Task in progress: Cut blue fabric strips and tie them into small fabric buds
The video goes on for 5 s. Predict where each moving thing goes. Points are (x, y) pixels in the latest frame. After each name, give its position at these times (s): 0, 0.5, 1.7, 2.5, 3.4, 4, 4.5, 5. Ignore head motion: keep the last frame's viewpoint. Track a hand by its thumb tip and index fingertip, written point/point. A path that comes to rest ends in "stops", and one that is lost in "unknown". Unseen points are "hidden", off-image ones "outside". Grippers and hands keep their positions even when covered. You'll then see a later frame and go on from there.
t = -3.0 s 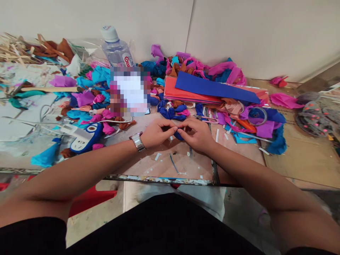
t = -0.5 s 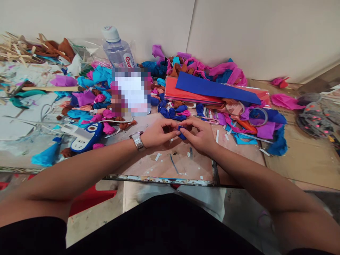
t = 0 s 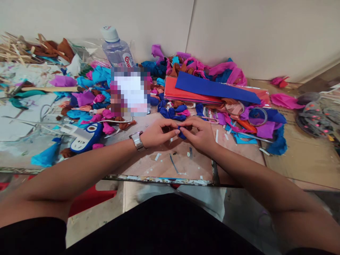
left hand: (205, 130)/(202, 132) (206, 130)/(201, 131) (204, 127)/(202, 132) (204, 126)/(201, 132) (201, 125)/(199, 131) (205, 126)/(200, 129) (205, 125)/(202, 125) (205, 125)/(203, 128)
right hand: (204, 126)/(201, 125) (205, 126)/(201, 126) (204, 127)/(204, 128) (199, 133)/(201, 127) (201, 132)/(199, 122) (204, 126)/(203, 122) stops

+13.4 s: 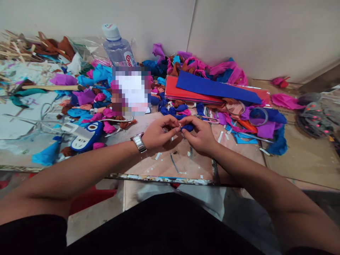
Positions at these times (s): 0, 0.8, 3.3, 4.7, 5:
small blue fabric bud: (188, 127) (187, 128) (180, 114) stops
left hand: (205, 127)/(202, 126) (204, 127)/(203, 128) (200, 114)/(199, 122) (200, 114)/(199, 121) (203, 118)/(200, 127)

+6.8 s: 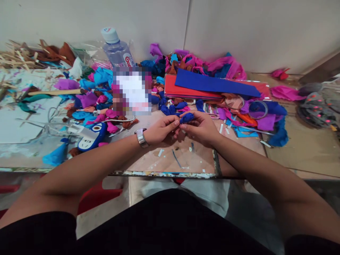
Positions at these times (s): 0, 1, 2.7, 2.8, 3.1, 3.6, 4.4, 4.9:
small blue fabric bud: (187, 118) (197, 101) (186, 101) (186, 101) (185, 104) (185, 104) hidden hidden
long blue fabric strip: (216, 84) (216, 84) (216, 84) (216, 84) (216, 84) (205, 77) (170, 135) (183, 138)
left hand: (207, 120)/(201, 127) (208, 120)/(209, 123) (210, 123)/(211, 129) (210, 123)/(211, 129) (210, 123)/(211, 129) (210, 123)/(210, 129) (202, 112)/(196, 120) (205, 119)/(203, 124)
right hand: (203, 126)/(205, 116) (215, 107)/(218, 104) (209, 105)/(217, 107) (211, 106)/(217, 108) (224, 95)/(224, 95) (240, 82)/(234, 75) (216, 122)/(215, 121) (216, 118)/(218, 117)

